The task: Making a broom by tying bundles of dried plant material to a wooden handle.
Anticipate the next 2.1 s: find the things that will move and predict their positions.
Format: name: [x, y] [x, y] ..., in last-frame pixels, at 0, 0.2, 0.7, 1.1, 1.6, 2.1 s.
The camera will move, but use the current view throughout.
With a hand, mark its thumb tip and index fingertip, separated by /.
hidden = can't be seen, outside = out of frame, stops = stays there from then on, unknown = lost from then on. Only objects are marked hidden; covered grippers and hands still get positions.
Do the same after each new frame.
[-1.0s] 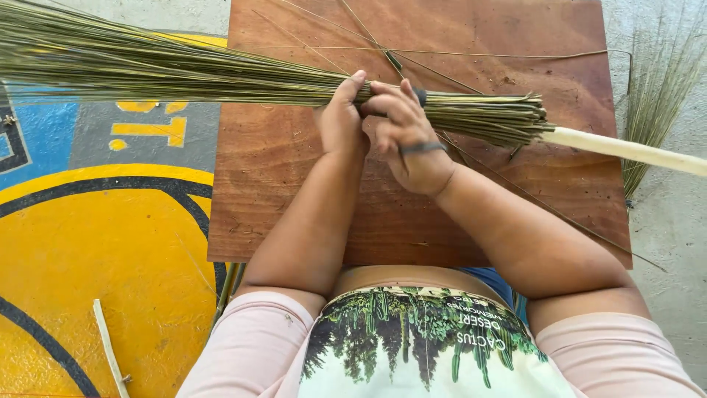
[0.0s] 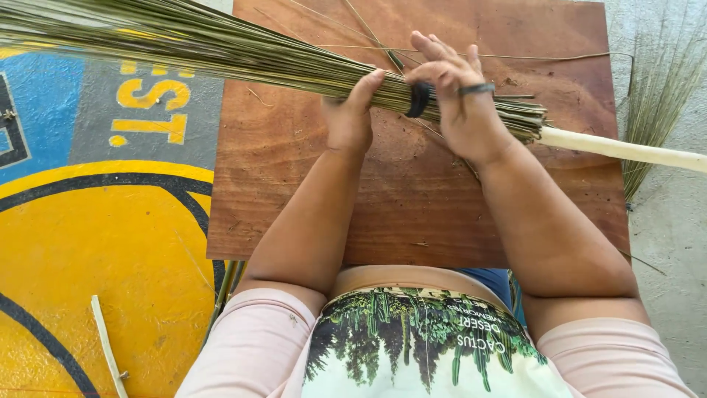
broom of dried green stalks with wooden handle: [370, 88] [356, 91] [348, 139] [356, 151] stops
black rubber tying strip: [442, 95] [424, 133] [427, 139] [437, 128] [415, 127] [479, 143]
left hand: [379, 77]/[369, 66] [360, 71]/[350, 72] [400, 141]/[393, 104] [411, 144]/[405, 115] [411, 130]/[408, 129] [417, 129]/[402, 130]
right hand: [432, 75]/[410, 82] [394, 99]/[394, 71] [398, 106]/[394, 102] [411, 108]/[413, 116] [451, 125]/[450, 120] [621, 142]/[558, 178]

